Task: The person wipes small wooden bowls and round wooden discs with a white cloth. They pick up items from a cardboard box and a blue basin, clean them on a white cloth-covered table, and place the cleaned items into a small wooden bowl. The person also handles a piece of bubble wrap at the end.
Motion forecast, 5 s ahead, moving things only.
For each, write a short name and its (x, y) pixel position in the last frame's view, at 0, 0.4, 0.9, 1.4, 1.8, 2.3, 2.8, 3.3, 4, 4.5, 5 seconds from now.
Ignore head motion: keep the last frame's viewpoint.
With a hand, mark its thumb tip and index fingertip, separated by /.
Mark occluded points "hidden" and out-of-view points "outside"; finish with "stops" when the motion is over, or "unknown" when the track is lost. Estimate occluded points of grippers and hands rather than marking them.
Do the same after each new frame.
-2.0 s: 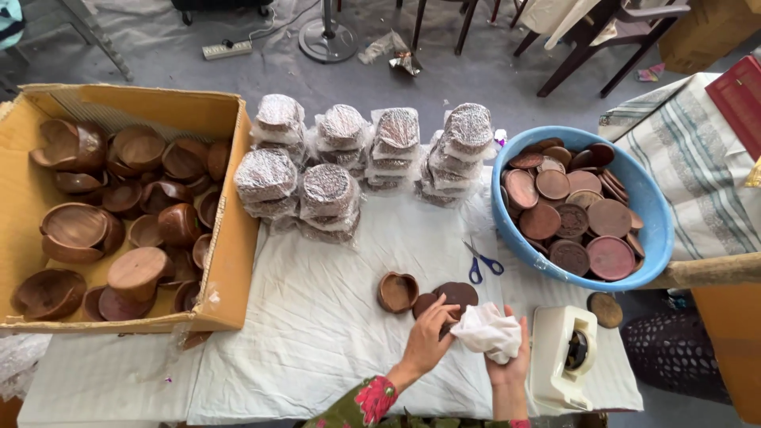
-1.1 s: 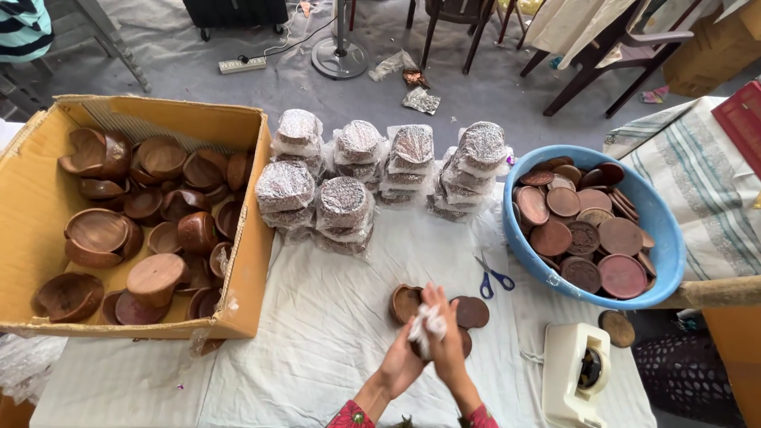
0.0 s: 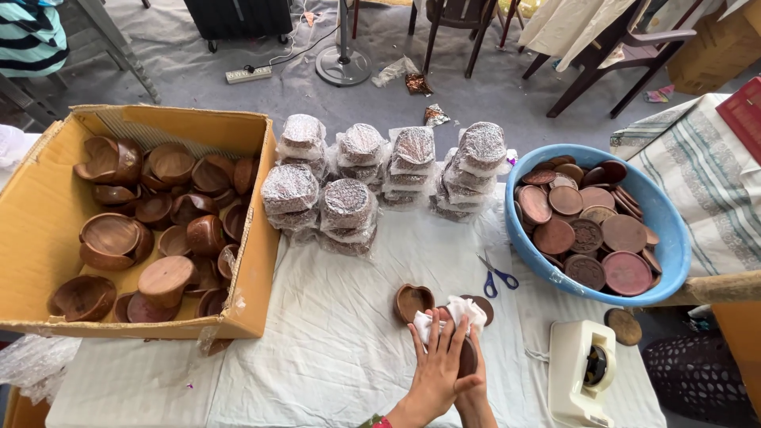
white cloth: (458, 316) (456, 314) (468, 327) (413, 333) (424, 331) (438, 328) (432, 325) (432, 333) (440, 332) (446, 355) (470, 363)
round wooden disc: (464, 355) (453, 343) (430, 339) (426, 337) (424, 336) (421, 334) (415, 342) (418, 343) (427, 358) (424, 339) (422, 321)
left hand: (483, 382)/(460, 317) (482, 359)/(437, 307) (449, 345)/(414, 292) (391, 308)/(428, 296) (410, 316)/(437, 301) (417, 319)/(426, 300) (401, 314)/(439, 310) (411, 319)/(431, 307) (416, 321)/(426, 301) (448, 361)/(437, 315) (415, 337)/(415, 325)
right hand: (476, 334)/(446, 315) (471, 336)/(449, 323) (460, 334)/(456, 327) (413, 357)/(422, 321) (425, 352)/(428, 323) (426, 344)/(426, 325) (425, 338)/(435, 316) (429, 350)/(439, 319) (436, 345)/(423, 346) (441, 349)/(432, 347) (469, 354)/(475, 349)

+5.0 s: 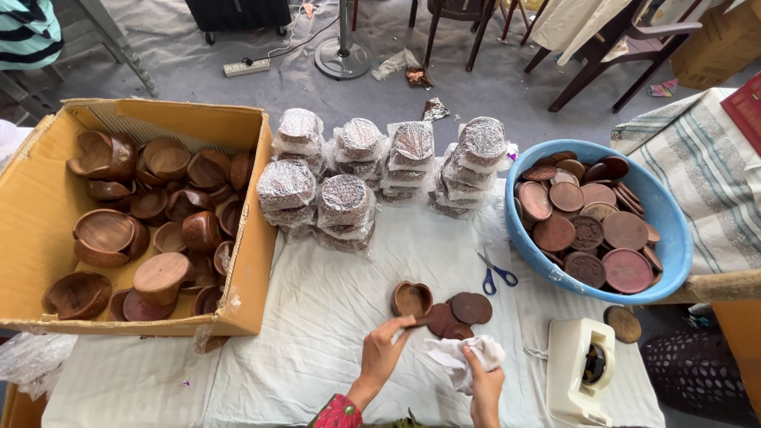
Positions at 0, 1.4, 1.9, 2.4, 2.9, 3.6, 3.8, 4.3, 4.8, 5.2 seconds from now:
white cloth: (467, 359) (464, 362) (461, 363) (462, 362) (469, 352) (509, 320) (508, 330) (453, 305) (451, 327) (487, 349)
round wooden disc: (419, 322) (420, 267) (418, 291) (413, 290) (413, 290) (413, 290) (413, 290) (413, 290) (413, 290) hidden
round wooden disc: (441, 319) (441, 319) (441, 319) (441, 319) (441, 319) (435, 313) (455, 299) (439, 306) (422, 313) (408, 299)
left hand: (412, 335)/(413, 323) (414, 269)/(411, 262) (409, 294)/(410, 282) (418, 318)/(416, 276) (424, 296)/(425, 289) (473, 317)/(482, 294) (468, 315)/(475, 285) (440, 310)/(466, 308) (418, 309)/(418, 306) (405, 291)/(402, 284)
right hand: (467, 350)/(473, 345) (469, 354)/(471, 351) (465, 353)/(468, 350) (466, 354)/(469, 349) (459, 349)/(467, 340) (547, 317)/(550, 313) (545, 331)/(535, 318) (446, 326)/(460, 301) (463, 344)/(463, 323) (487, 354)/(496, 343)

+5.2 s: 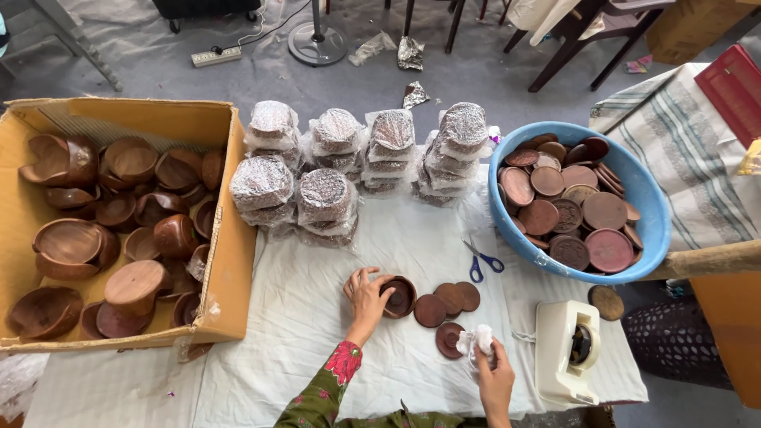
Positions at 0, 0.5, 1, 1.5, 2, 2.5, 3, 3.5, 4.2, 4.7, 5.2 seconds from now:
white cloth: (478, 342) (454, 329) (472, 325) (422, 343) (413, 355) (419, 355) (422, 329) (419, 355) (441, 304) (444, 312) (449, 323)
round wooden disc: (451, 340) (448, 335) (444, 335) (429, 333) (415, 331) (408, 326) (416, 340) (400, 287) (396, 296) stops
round wooden disc: (430, 310) (430, 310) (430, 310) (430, 310) (430, 310) (430, 310) (430, 310) (430, 310) (430, 310) (433, 313) (422, 332)
left hand: (394, 288)/(391, 280) (392, 292)/(388, 276) (427, 328)/(431, 316) (411, 307)/(421, 295) (400, 310)/(428, 301) (393, 307)/(416, 293) (406, 313)/(428, 304) (405, 276)/(407, 272) (379, 302)/(380, 291) (370, 322)/(373, 311) (405, 310)/(423, 304)
right hand: (478, 348)/(487, 336) (438, 347)/(457, 323) (463, 329)/(467, 319) (423, 352)/(427, 334) (414, 378)/(415, 354) (414, 374)/(406, 356) (421, 352)/(423, 328) (418, 371)/(418, 347) (442, 318)/(445, 299) (432, 335)/(433, 310) (443, 323)/(446, 315)

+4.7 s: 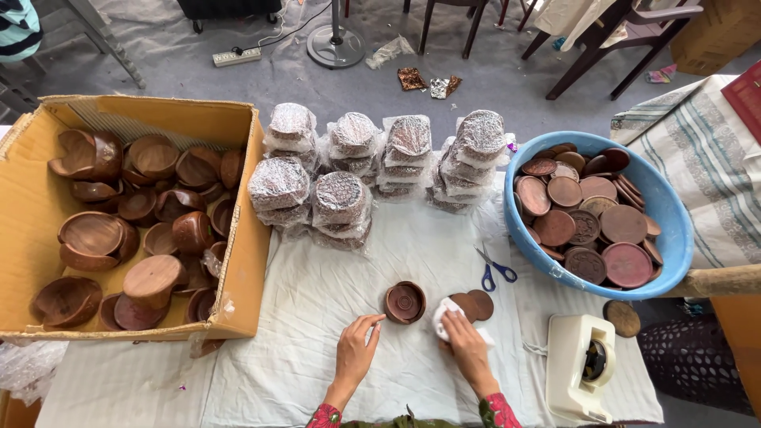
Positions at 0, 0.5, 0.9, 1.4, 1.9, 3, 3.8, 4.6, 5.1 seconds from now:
white cloth: (453, 320) (458, 331) (433, 343) (427, 341) (421, 349) (455, 329) (435, 331) (443, 384) (467, 369)
round wooden disc: (442, 321) (431, 338) (429, 335) (426, 331) (424, 328) (437, 335) (460, 342) (419, 365) (410, 296)
left hand: (379, 328)/(381, 317) (413, 316)/(431, 310) (418, 316)/(442, 305) (419, 317)/(441, 305) (413, 315)/(432, 302) (431, 327)/(444, 324) (464, 366)/(457, 318) (429, 382)/(424, 339) (419, 315)/(400, 270)
right hand: (440, 342)/(442, 317) (452, 330)/(454, 322) (434, 370)/(438, 337) (427, 364)/(428, 333) (424, 374)/(420, 348) (452, 333)/(457, 313) (476, 332)/(453, 315) (442, 359)/(443, 355) (480, 341)/(477, 338)

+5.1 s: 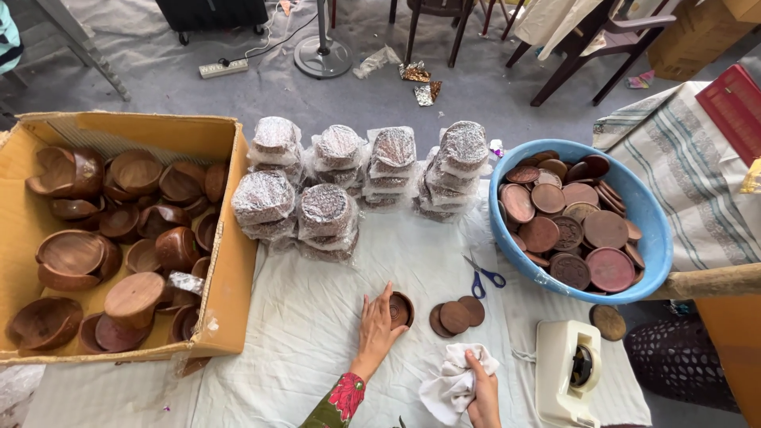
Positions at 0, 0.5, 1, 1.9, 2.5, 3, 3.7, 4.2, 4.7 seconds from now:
white cloth: (457, 383) (464, 308) (458, 315) (422, 355) (422, 411) (454, 397) (464, 374) (448, 325) (430, 356)
round wooden disc: (454, 316) (450, 319) (466, 316) (407, 351) (421, 361) (431, 369) (395, 315) stops
round wooden disc: (439, 321) (439, 321) (439, 321) (439, 321) (439, 321) (439, 321) (439, 321) (438, 326) (408, 354)
left hand: (408, 329)/(387, 284) (404, 333)/(394, 286) (407, 329)/(384, 289) (395, 321)/(418, 310) (441, 366)/(431, 323) (427, 363)/(428, 367) (387, 320)/(385, 305) (369, 359)/(373, 354) (392, 334)/(412, 330)
right hand: (470, 354)/(467, 351) (463, 314)/(467, 300) (458, 329)/(458, 305) (410, 376)/(414, 351) (442, 374)/(422, 365) (446, 372)/(448, 372) (464, 351)/(463, 350) (439, 332)/(439, 311) (433, 366)/(435, 350)

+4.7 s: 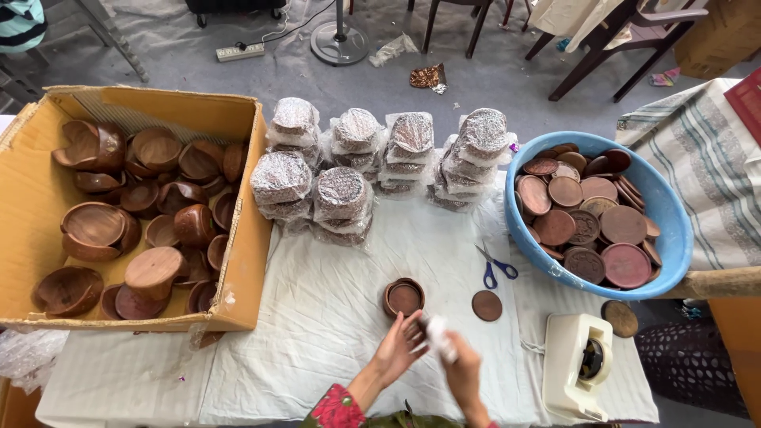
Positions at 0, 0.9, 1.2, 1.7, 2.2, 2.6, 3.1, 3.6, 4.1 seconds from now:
white cloth: (440, 339) (427, 332) (413, 326) (444, 353) (480, 358) (483, 358) (495, 341) (485, 299) (508, 310)
round wooden disc: (421, 333) (439, 335) (446, 336) (421, 336) (408, 297) stops
left hand: (403, 315)/(423, 312) (417, 302)/(441, 290) (456, 343)/(442, 293) (419, 323)/(426, 326) (416, 316)/(408, 284) (415, 309)/(405, 272) (419, 316)/(392, 270) (378, 324)/(353, 296) (345, 328)/(339, 315)
right hand: (442, 349)/(446, 333) (411, 355)/(429, 321) (451, 340)/(435, 325) (438, 334)/(438, 331) (479, 335)/(479, 333) (484, 333)/(482, 331) (497, 315)/(494, 313) (473, 308)/(490, 289) (497, 305)/(515, 293)

